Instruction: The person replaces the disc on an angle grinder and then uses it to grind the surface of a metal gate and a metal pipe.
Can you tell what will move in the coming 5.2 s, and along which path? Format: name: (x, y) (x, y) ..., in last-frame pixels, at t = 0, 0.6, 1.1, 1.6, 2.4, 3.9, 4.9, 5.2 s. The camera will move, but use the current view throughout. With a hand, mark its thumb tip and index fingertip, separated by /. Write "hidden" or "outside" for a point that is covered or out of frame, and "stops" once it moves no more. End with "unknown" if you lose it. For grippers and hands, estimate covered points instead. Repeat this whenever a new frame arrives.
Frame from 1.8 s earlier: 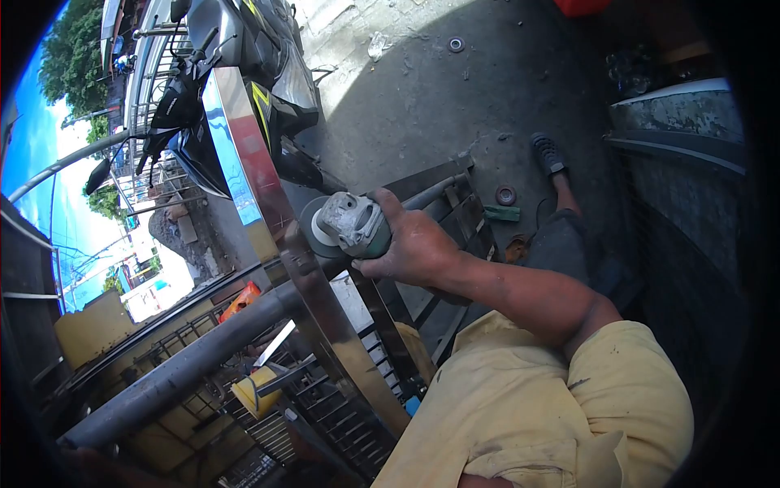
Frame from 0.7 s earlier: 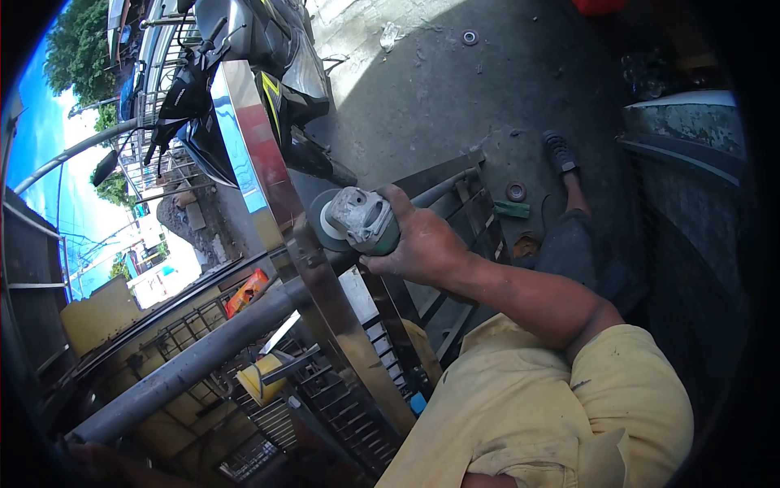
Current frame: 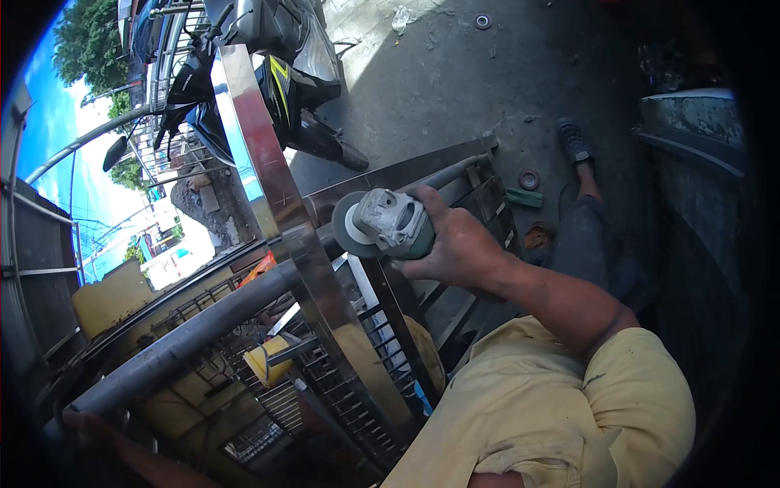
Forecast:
angle grinder with grey disc: (391, 223) (366, 215) (361, 210) (352, 191) (354, 208) (362, 217) (426, 220) (424, 219)
left hand: (62, 412)/(59, 409) (357, 367)/(363, 358) (400, 230)/(411, 236) (393, 203)/(410, 220) (401, 234)/(402, 226) (396, 233)/(404, 225) (462, 249)/(474, 254) (459, 239)/(472, 253)
right hand: (404, 264)/(414, 192) (381, 257)/(393, 180) (377, 248)/(381, 173) (371, 227)/(376, 162) (383, 236)/(379, 171) (393, 237)/(383, 179) (444, 258)/(451, 191) (442, 250)/(446, 192)

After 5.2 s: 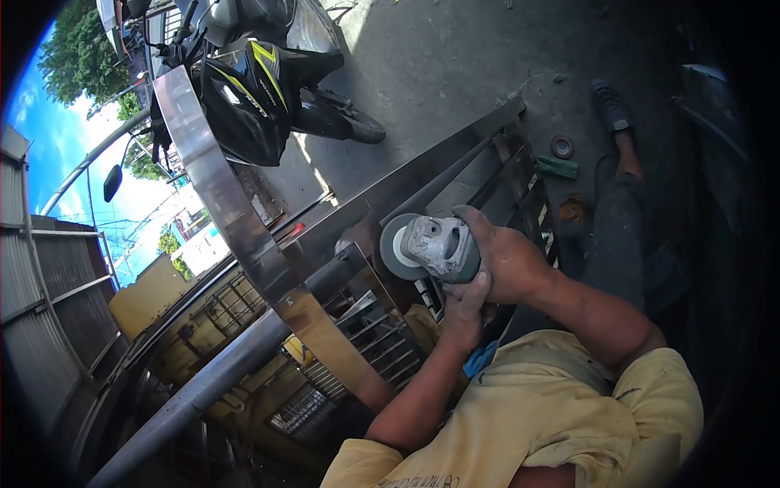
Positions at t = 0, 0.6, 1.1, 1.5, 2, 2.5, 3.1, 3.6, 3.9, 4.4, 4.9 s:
angle grinder with grey disc: (438, 246) (421, 254) (413, 247) (406, 252) (394, 261) (392, 258) (420, 249) (411, 249) (426, 248) (415, 255) (410, 264)
left hand: (479, 274)/(496, 282) (471, 280)/(488, 272) (463, 272)/(476, 247) (460, 279)/(465, 241) (450, 284)/(461, 245) (452, 282)/(462, 242) (474, 275)/(486, 254) (466, 275)/(477, 248) (481, 272)/(483, 248) (472, 276)/(478, 246) (477, 293)/(483, 263)
right hand: (458, 285)/(464, 211) (454, 288)/(438, 211) (450, 280)/(426, 197) (444, 282)/(415, 199) (441, 286)/(405, 207) (441, 287)/(406, 203) (451, 278)/(429, 191) (452, 274)/(422, 193) (458, 276)/(436, 196) (458, 276)/(428, 205) (454, 278)/(426, 213)

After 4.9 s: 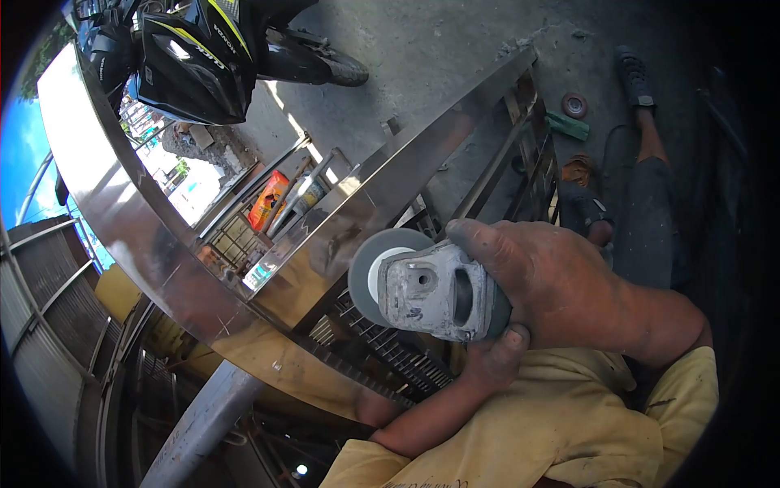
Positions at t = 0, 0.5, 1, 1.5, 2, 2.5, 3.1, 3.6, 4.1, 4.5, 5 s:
angle grinder with grey disc: (433, 289) (452, 288) (441, 276) (440, 268) (455, 269) (451, 266) (453, 256) (447, 243) (458, 244) (460, 240) (458, 247)
left hand: (517, 329)/(518, 274) (526, 325)/(529, 278) (518, 313)/(531, 269) (523, 306)/(527, 260) (527, 310)/(526, 273) (522, 305)/(533, 277) (528, 293)/(528, 258) (527, 284)/(526, 247) (534, 285)/(530, 260) (535, 281)/(533, 257) (532, 282)/(525, 260)
right hand: (495, 317)/(469, 236) (512, 316)/(483, 234) (496, 308)/(472, 217) (496, 295)/(472, 207) (509, 292)/(482, 209) (510, 293)/(481, 206) (505, 289)/(482, 202) (504, 278)/(486, 185) (503, 293)/(488, 188) (501, 282)/(492, 186) (494, 291)/(486, 193)

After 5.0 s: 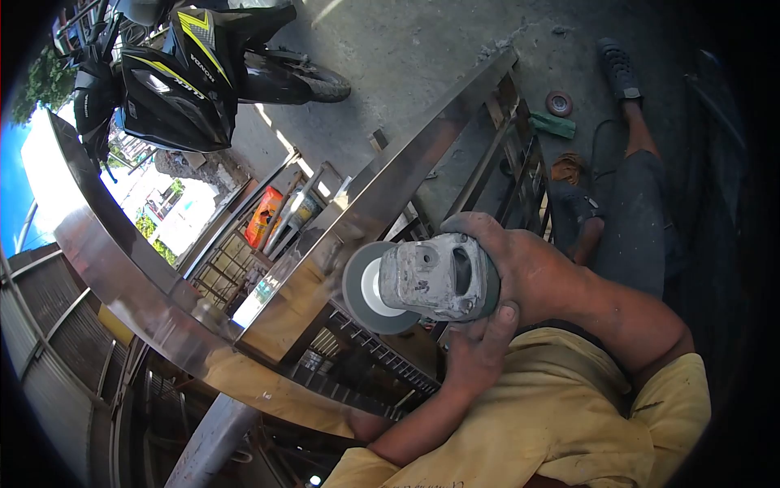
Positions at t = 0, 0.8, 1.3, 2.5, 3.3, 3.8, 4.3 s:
angle grinder with grey disc: (431, 276) (437, 300) (429, 284) (416, 282) (416, 293) (435, 301) (426, 319)
left hand: (507, 306)/(503, 281) (508, 323)/(518, 326) (511, 317)/(524, 300) (497, 321)/(503, 283) (496, 335)/(517, 308) (503, 348)/(518, 308) (501, 356)/(515, 303)
right hand: (468, 318)/(454, 224) (486, 324)/(457, 245) (480, 330)/(449, 226) (466, 323)/(441, 220) (473, 328)/(437, 233) (491, 322)/(458, 241) (485, 321)/(442, 256)

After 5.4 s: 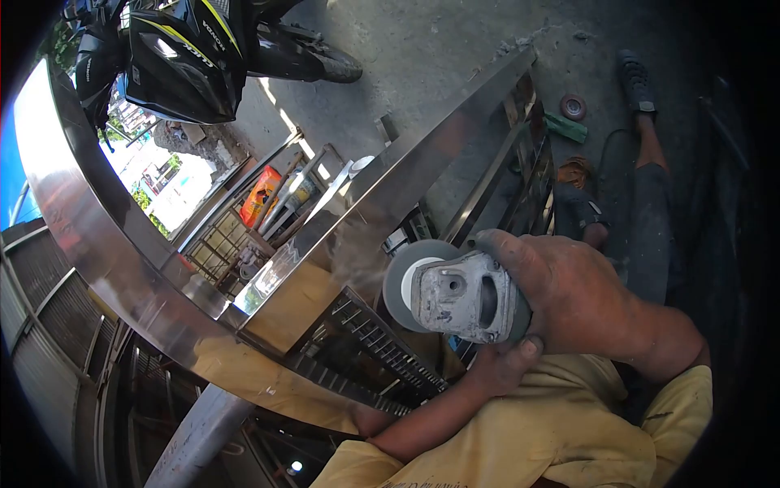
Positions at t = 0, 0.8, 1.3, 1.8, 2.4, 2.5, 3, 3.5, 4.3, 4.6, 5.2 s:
angle grinder with grey disc: (461, 295) (436, 304) (430, 316) (435, 299) (465, 280) (452, 279) (433, 297) (444, 299) (452, 286) (433, 294) (448, 309)
right hand: (518, 314)/(492, 233) (503, 317)/(469, 237) (498, 316)/(461, 247) (497, 319)/(467, 232) (507, 307)/(495, 222) (497, 306)/(480, 218) (496, 321)/(460, 230) (505, 328)/(461, 231) (503, 333)/(480, 223) (496, 327)/(466, 225) (510, 336)/(478, 251)

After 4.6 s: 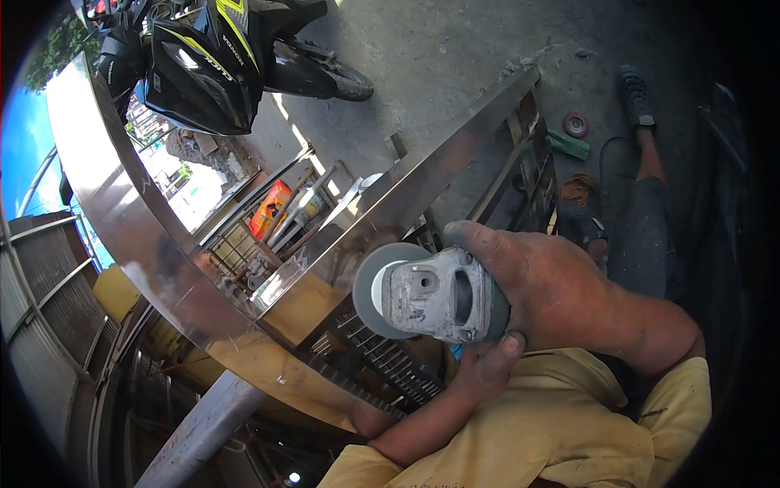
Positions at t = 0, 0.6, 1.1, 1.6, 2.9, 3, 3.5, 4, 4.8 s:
angle grinder with grey disc: (434, 294) (449, 310) (530, 320) outside (454, 463) (457, 460) (460, 460) (428, 470) outside
left hand: (508, 326)/(531, 302) (514, 340)/(527, 295) (574, 377)/(577, 369) (558, 487)/(588, 440) (489, 469)/(483, 456) (491, 459)/(486, 447) (502, 447)/(497, 439) (483, 480)/(469, 469) outside
right hand: (492, 325)/(463, 230) (506, 336)/(475, 255) (545, 363)/(568, 274) outside/(581, 475) outside/(464, 474) outside/(466, 479) outside outside/(453, 478) outside

